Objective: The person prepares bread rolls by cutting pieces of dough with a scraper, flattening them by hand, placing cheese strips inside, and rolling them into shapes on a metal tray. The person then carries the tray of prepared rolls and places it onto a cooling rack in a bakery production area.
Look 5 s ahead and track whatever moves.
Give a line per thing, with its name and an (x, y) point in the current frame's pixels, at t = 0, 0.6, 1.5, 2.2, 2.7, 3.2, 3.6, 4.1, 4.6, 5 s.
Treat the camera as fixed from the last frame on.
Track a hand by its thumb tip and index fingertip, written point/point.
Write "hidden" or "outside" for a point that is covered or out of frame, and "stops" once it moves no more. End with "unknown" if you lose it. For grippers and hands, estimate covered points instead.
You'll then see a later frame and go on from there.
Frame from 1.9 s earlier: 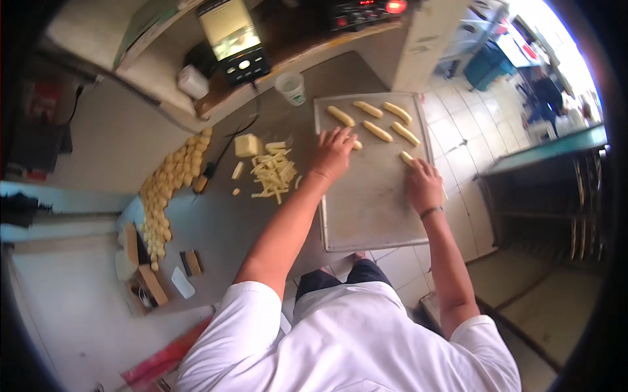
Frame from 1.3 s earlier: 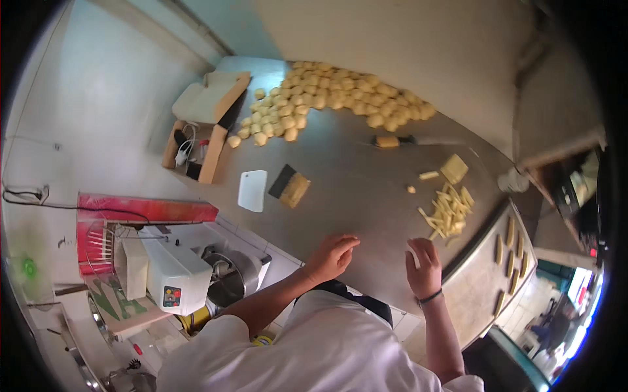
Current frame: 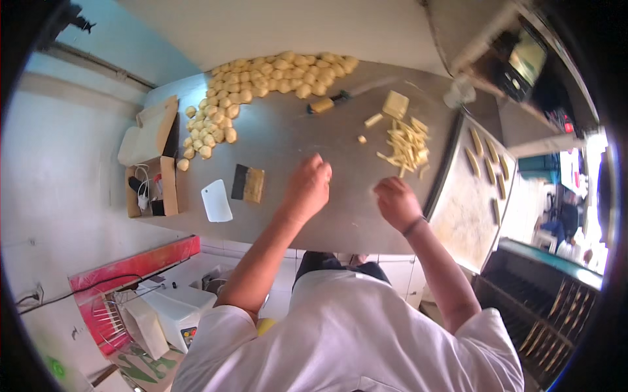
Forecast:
piece of dough: (320, 169) (326, 193) (330, 197) (330, 197) (330, 197) (330, 197) (328, 195) hidden hidden hidden
piece of dough: (377, 190) (373, 200) (373, 202) (373, 202) (373, 202) (373, 202) (372, 200) (373, 208) hidden hidden
cheese strip: hidden hidden (374, 124) (381, 162) hidden hidden hidden hidden hidden hidden
left hand: (318, 178)/(322, 176) (344, 215)/(333, 190) (332, 188)/(333, 176) (370, 159)/(369, 157) (405, 202)/(411, 188) (344, 213)/(344, 208) (332, 184)/(334, 178) (340, 186)/(340, 170) (352, 179)/(353, 167) (353, 181)/(354, 169)
right hand: (381, 198)/(376, 194) (357, 230)/(361, 200) (377, 127)/(374, 122) (385, 162)/(381, 162) (409, 198)/(402, 203) (377, 215)/(374, 213) (370, 188)/(366, 184) (371, 191)/(366, 177) (358, 182)/(358, 175) (359, 186)/(360, 174)

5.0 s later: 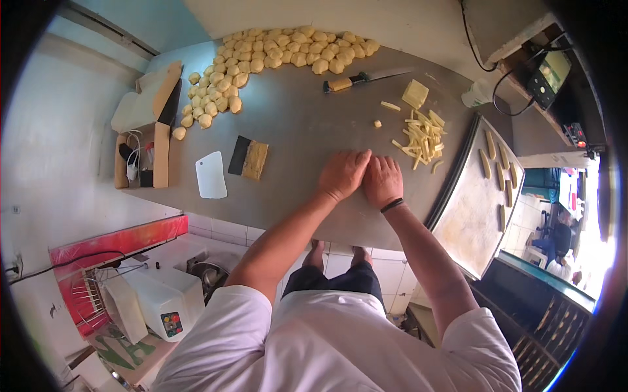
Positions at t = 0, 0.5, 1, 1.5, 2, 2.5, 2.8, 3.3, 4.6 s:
piece of dough: hidden (325, 168) (315, 208) (492, 191) (479, 183) stops
piece of dough: hidden hidden (375, 218) (503, 198) (492, 204) stops
piece of dough: hidden hidden hidden hidden (236, 107) (236, 107) (236, 107) (288, 110) (342, 181)
piece of dough: hidden hidden hidden hidden hidden hidden (252, 113) (401, 204) (392, 195)
left hand: (363, 169)/(366, 156) (360, 154)/(350, 126) (313, 216)/(317, 197) (479, 189)/(490, 184) (382, 210)/(392, 200) (257, 184)/(254, 169) (229, 145)/(222, 132) (283, 119)/(282, 109) (366, 227)/(361, 200)
right hand: (368, 175)/(371, 163) (359, 155)/(379, 128) (374, 228)/(375, 211) (498, 209)/(502, 202) (447, 230)/(447, 219) (273, 119)/(261, 104) (259, 117)/(259, 111) (406, 209)/(400, 200) (398, 198)/(400, 185)

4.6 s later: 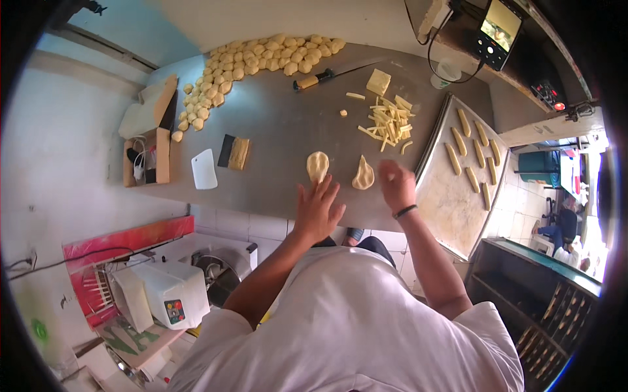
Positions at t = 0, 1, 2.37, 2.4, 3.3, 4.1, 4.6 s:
piece of dough: (317, 167) (319, 167) hidden hidden hidden (301, 187) (448, 201)
piece of dough: (363, 175) (363, 175) hidden hidden hidden (356, 207) (476, 219)
left hand: (341, 207)/(334, 183) (327, 139)/(328, 138) (344, 145)/(347, 135) (344, 145)/(348, 135) (337, 203)/(334, 176) (304, 204)/(304, 183) (437, 200)/(446, 196)
right hand: (371, 179)/(375, 167) (371, 165)/(371, 162) (353, 152)/(353, 144) (353, 151)/(353, 144) (347, 204)/(359, 179) (353, 216)/(358, 197) (474, 224)/(475, 217)

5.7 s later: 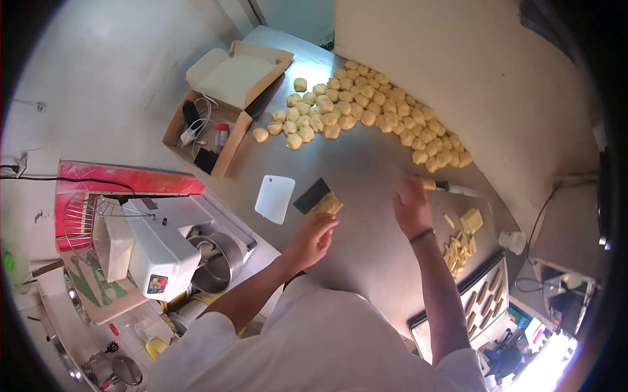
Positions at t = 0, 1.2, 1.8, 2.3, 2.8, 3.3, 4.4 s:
piece of dough: (417, 184) (418, 284) (409, 288) (409, 290) (409, 290) (409, 290) hidden
long cheese strip: (440, 270) (440, 270) (440, 270) (439, 270) (421, 289) hidden hidden
left hand: (331, 234)/(336, 224) (385, 256)/(389, 260) (375, 283)/(383, 260) (376, 290)/(384, 273) (406, 290)/(415, 289) (377, 262)/(379, 261) (405, 253)/(419, 244)
right hand: (397, 195)/(399, 178) (412, 289)/(409, 282) (379, 298)/(398, 279) (436, 270)/(437, 268) (408, 290)/(404, 291) (404, 291)/(403, 288) (407, 255)/(414, 249)

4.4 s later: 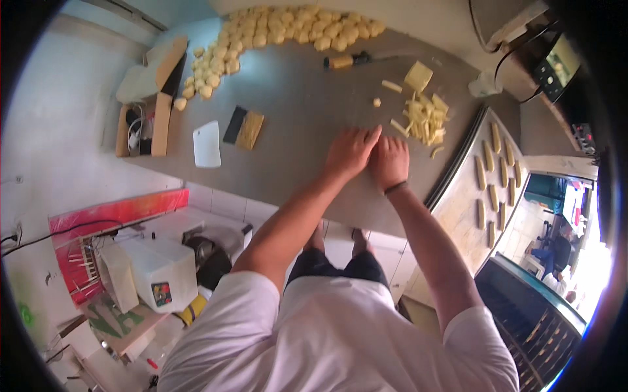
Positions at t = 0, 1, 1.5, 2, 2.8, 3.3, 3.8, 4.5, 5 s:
piece of dough: hidden hidden (324, 171) (398, 193) (469, 192) stops
piece of dough: hidden hidden (376, 193) (447, 239) (490, 233) stops
piece of dough: hidden hidden hidden hidden hidden (214, 97) (214, 94) (343, 159) (334, 159)
piece of dough: hidden hidden hidden hidden hidden (239, 70) (324, 153) (383, 174) (381, 175)
left hand: (368, 144)/(376, 127) (342, 211)/(338, 179) (334, 180)/(333, 152) (395, 194)/(403, 188) (356, 199)/(365, 189) (242, 173)/(238, 159) (214, 108)/(209, 96) (347, 171)/(351, 160) (352, 201)/(346, 169)
right hand: (374, 148)/(377, 137) (361, 218)/(377, 191) (367, 188)/(386, 167) (449, 245)/(449, 238) (453, 202)/(453, 189) (261, 84)/(255, 71) (331, 152)/(329, 149) (370, 195)/(372, 175) (369, 196)/(372, 175)

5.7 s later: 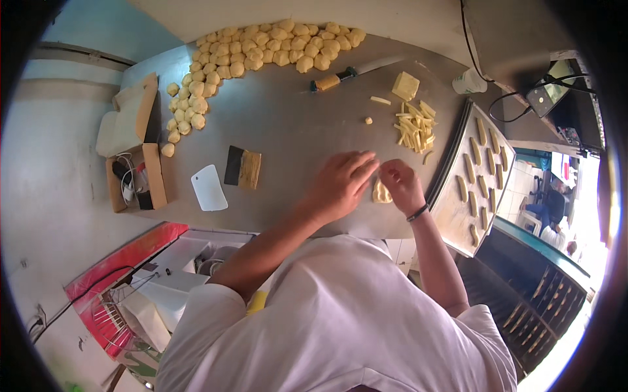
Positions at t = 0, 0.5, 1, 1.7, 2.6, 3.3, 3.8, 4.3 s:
piece of dough: (461, 188) (461, 188) (461, 188) (461, 188) (461, 188) (461, 188) (461, 188) (445, 174)
piece of dough: (484, 218) (484, 218) (484, 218) (484, 218) (484, 218) (484, 218) (484, 218) (467, 229)
piece of dough: (339, 181) (343, 184) (334, 180) hidden hidden (312, 201) (435, 203) (427, 197)
piece of dough: (382, 191) (382, 191) (376, 185) hidden hidden (376, 207) (461, 220) (449, 221)
left hand: (363, 182)/(373, 164) (341, 198)/(344, 195) (336, 174)/(338, 169) (364, 157)/(370, 141) (349, 228)/(343, 201) (323, 216)/(325, 198) (440, 215)/(454, 207) (438, 171)/(448, 167)
right hand: (385, 172)/(384, 170) (378, 208)/(375, 205) (374, 178)/(369, 172) (369, 158)/(370, 149) (361, 229)/(373, 203) (368, 220)/(378, 200) (459, 234)/(465, 225) (465, 244)/(469, 235)

